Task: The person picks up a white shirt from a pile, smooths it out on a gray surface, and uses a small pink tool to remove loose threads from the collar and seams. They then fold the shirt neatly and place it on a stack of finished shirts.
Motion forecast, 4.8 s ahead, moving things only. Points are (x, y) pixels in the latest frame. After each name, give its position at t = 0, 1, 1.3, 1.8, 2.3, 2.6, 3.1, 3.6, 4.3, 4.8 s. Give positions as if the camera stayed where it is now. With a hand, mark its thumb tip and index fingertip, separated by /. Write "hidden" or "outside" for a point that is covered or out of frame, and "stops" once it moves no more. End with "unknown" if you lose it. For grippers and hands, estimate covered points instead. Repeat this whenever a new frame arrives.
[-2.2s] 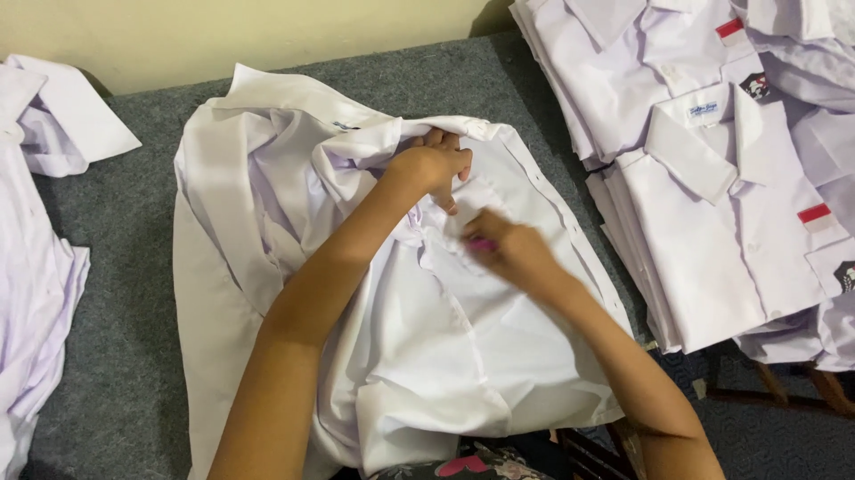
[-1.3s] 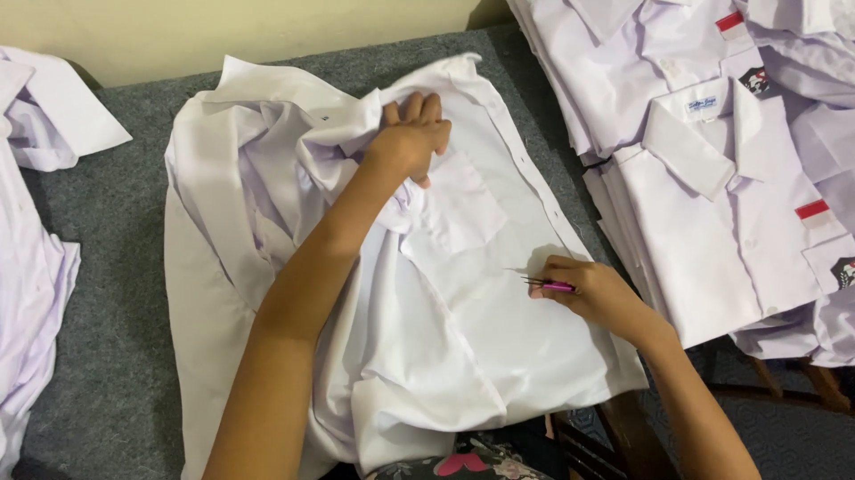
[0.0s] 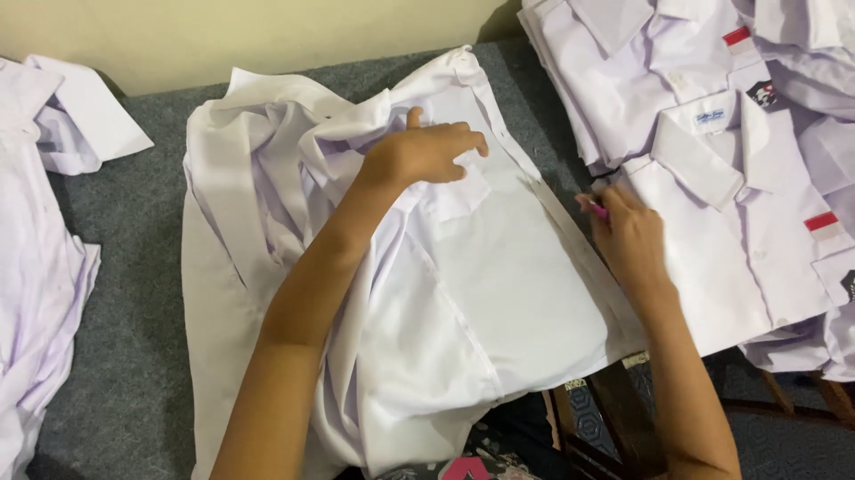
white short-sleeved uniform shirt: (401, 273) (403, 269) (402, 268) (402, 271) (398, 270) (412, 253) (385, 209) (389, 212) (384, 231) (380, 210)
pink and black thread snips: (597, 211) (581, 238) (568, 214) (579, 191) (589, 251) (598, 228) (598, 221) (575, 312) (618, 279) (530, 339)
left hand: (456, 174)/(479, 153) (467, 207)/(488, 178) (466, 202)/(489, 176) (463, 177)/(475, 158) (354, 185)/(324, 122) (276, 50)/(279, 8) (419, 223)/(427, 187) (439, 394)/(424, 371) (239, 373)/(193, 334) (264, 374)/(242, 327)
right hand: (586, 205)/(589, 200) (576, 252)/(578, 236) (552, 218)/(556, 206) (585, 196)/(574, 158) (564, 248)/(589, 245) (565, 230)/(582, 236) (579, 226)/(588, 203) (573, 320)/(565, 303) (600, 270)/(609, 262) (513, 338)/(509, 315)

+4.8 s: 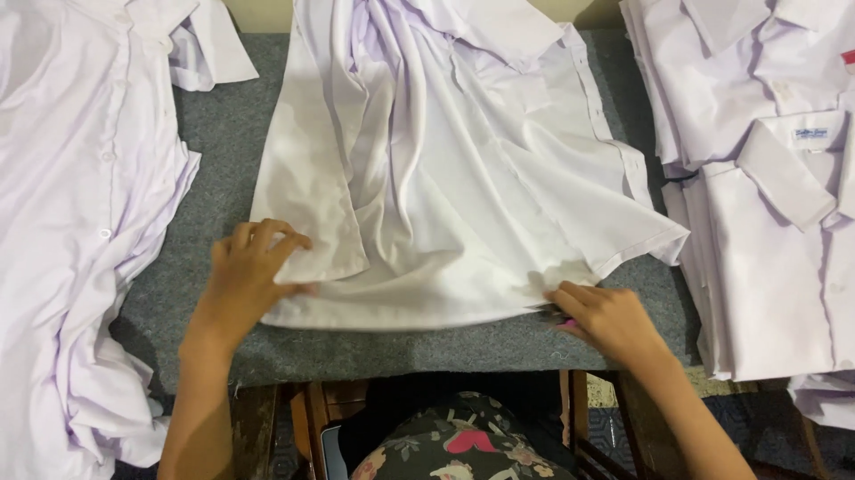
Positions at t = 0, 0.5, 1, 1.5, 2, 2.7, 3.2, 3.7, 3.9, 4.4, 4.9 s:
white short-sleeved uniform shirt: (448, 167) (400, 172) (384, 212) (383, 211) (369, 214) (377, 217) (384, 206) (477, 196) (483, 194) (490, 194) (473, 210)
pink and black thread snips: (566, 321) (586, 325) (606, 358) (413, 241) (442, 330) (366, 303) (470, 301) (665, 266) (645, 284) (536, 297) (513, 373)
left hand: (316, 291)/(306, 246) (72, 272)/(100, 220) (93, 393)/(63, 389) (119, 376)/(100, 384) (122, 394)/(89, 378) (101, 357)/(82, 362) (119, 359)/(90, 367) (460, 388)/(435, 367) (459, 342)/(451, 326) (370, 239)/(352, 237) (285, 290)/(291, 272)
right hand: (549, 317)/(549, 295) (583, 330)/(580, 310) (581, 381)/(573, 367) (396, 251)/(409, 244) (420, 359)/(417, 357) (360, 304)/(355, 294) (433, 305)/(420, 296) (631, 267)/(661, 247) (622, 283)/(635, 268) (508, 304)/(517, 271) (498, 392)/(496, 383)

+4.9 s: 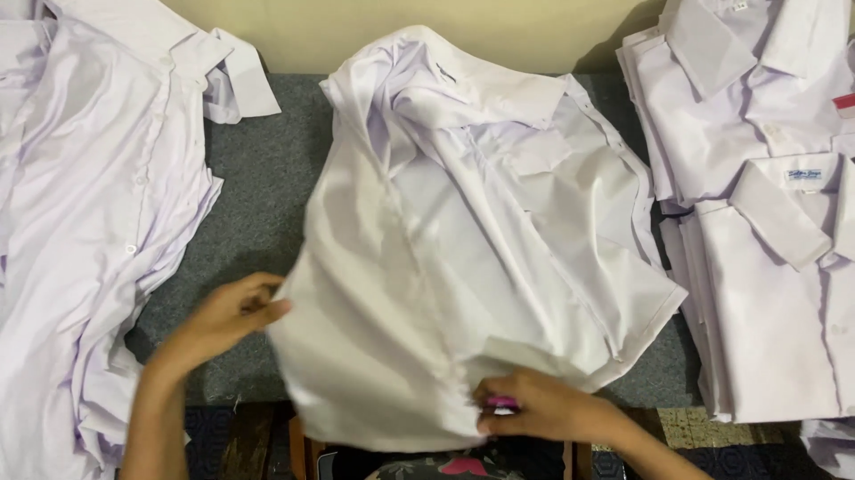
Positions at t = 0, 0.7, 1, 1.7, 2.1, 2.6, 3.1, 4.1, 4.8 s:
white short-sleeved uniform shirt: (468, 240) (433, 259) (429, 258) (450, 230) (410, 241) (384, 246) (383, 251) (382, 240) (382, 238)
pink and black thread snips: (500, 403) (654, 338) (667, 336) (725, 380) (529, 426) (456, 397) (542, 290) (535, 295) (633, 260)
left hand: (284, 310)/(291, 293) (303, 213)/(310, 188) (495, 147)/(507, 103) outside (391, 3)/outside (303, 38)/(296, 37) (480, 163)/(482, 163) (497, 280)/(504, 264) (490, 280)/(494, 265)
right hand: (483, 421)/(483, 413) (629, 330)/(676, 321) (656, 334)/(675, 339) (698, 367)/(687, 351) (523, 444)/(501, 402) (439, 412)/(418, 386) (504, 289)/(522, 287) (509, 288)/(517, 282) (502, 291)/(514, 288)

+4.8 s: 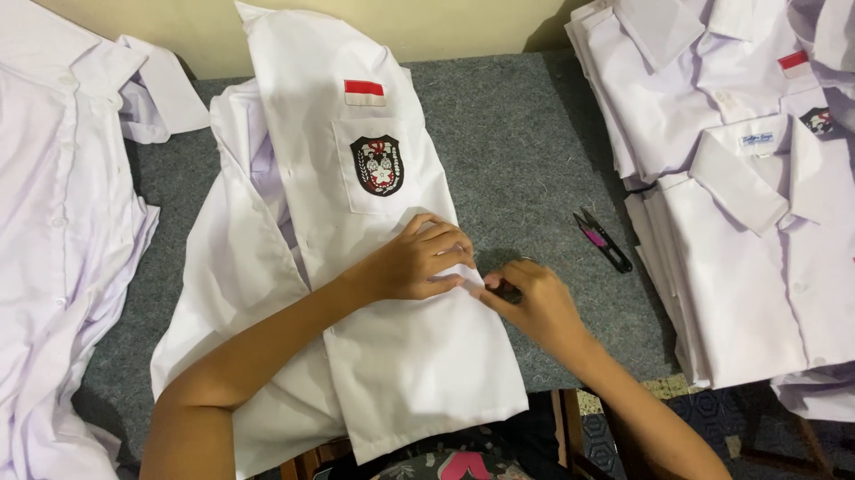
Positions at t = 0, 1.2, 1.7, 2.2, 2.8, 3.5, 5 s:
white short-sleeved uniform shirt: (345, 253) (328, 259) (339, 254) (334, 238) (340, 240) (347, 245) (366, 222)
left hand: (464, 282)/(467, 265) (441, 245)/(427, 232) (303, 100)/(283, 79) (321, 140)/(294, 89) (279, 125)/(317, 121) (269, 118)/(286, 114) (297, 47)/(325, 57)
right hand: (477, 291)/(490, 286) (465, 108)/(469, 124) (408, 126)/(424, 106) (428, 131)/(424, 97) (417, 156)/(414, 152) (433, 123)/(431, 138) (566, 98)/(581, 84)

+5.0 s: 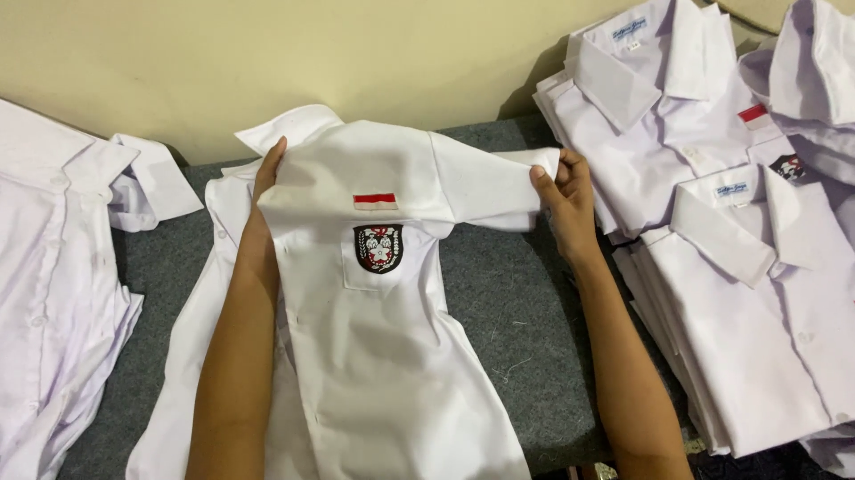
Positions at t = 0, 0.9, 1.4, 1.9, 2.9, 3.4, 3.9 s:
white short-sleeved uniform shirt: (347, 307) (347, 291) (346, 291) (343, 302) (333, 319) (336, 333) (337, 289)
left hand: (276, 143)/(307, 146) (227, 147)/(256, 124) (230, 143)/(257, 119) (274, 142)/(285, 141) (279, 143)/(294, 148) (274, 172)/(274, 185) (61, 228)/(45, 269)
right hand: (539, 169)/(553, 154) (562, 172)/(608, 130) (566, 169)/(626, 121) (540, 176)/(538, 158) (478, 235)/(483, 232) (483, 416)/(483, 399) (597, 131)/(582, 126)

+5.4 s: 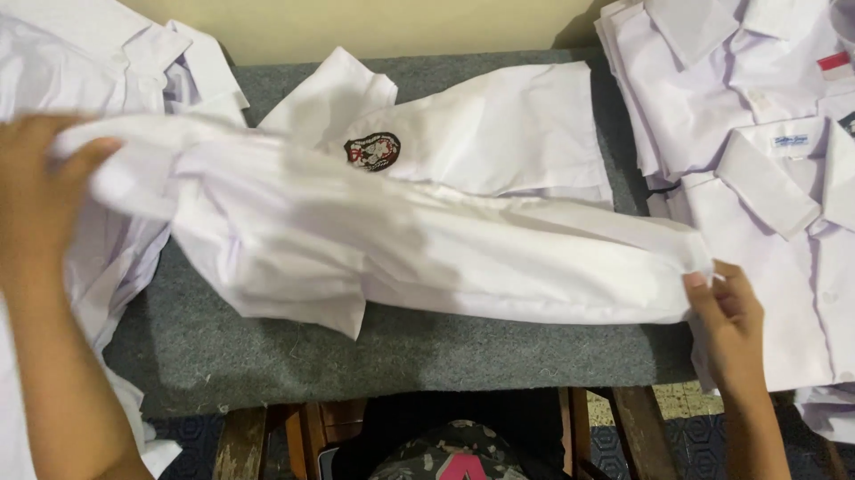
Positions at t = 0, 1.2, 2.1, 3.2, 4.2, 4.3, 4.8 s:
white short-sleeved uniform shirt: (401, 207) (411, 238) (400, 245) (388, 239) (408, 231) (410, 226) (405, 208)
left hand: (126, 150)/(95, 130) (217, 449)/(213, 449) (205, 365)/(189, 386) (235, 241)/(221, 229) (329, 79)/(314, 48) (297, 49)/(267, 22) (245, 12)/(215, 6)
right hand: (693, 281)/(689, 274) (639, 353)/(647, 342) (636, 317)/(653, 306) (558, 265)/(559, 231) (568, 67)/(591, 70) (571, 59)/(586, 64) (576, 42)/(589, 33)

